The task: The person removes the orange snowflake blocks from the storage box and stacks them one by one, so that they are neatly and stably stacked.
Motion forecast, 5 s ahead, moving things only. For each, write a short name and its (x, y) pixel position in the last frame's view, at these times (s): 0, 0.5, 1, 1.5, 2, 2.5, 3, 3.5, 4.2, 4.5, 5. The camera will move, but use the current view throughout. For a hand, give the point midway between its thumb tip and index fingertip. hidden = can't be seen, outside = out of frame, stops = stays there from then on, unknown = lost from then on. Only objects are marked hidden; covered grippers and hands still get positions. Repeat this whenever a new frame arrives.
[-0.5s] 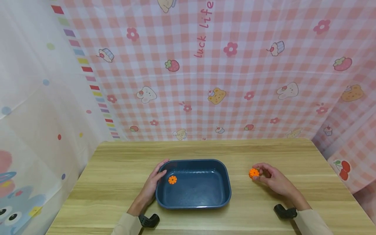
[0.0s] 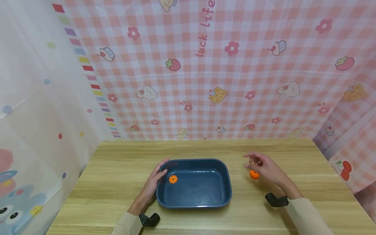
orange snowflake block: (173, 179) (173, 179) (173, 179) (173, 179) (173, 179) (173, 178) (175, 181) (175, 183) (178, 178) (182, 173) (193, 166)
right hand: (241, 160) (216, 154) (189, 163) (176, 172) (173, 176) (173, 176) (175, 178) (176, 179) (178, 175) (182, 170) (192, 165)

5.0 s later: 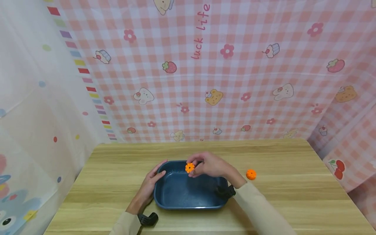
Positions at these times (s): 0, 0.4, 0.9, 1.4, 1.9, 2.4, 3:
orange snowflake block: (190, 168) (201, 163) (222, 160) (249, 160) (257, 168) (254, 171) (252, 172)
right hand: (189, 166) (198, 161) (219, 159) (244, 159) (252, 166) (250, 168) (248, 170)

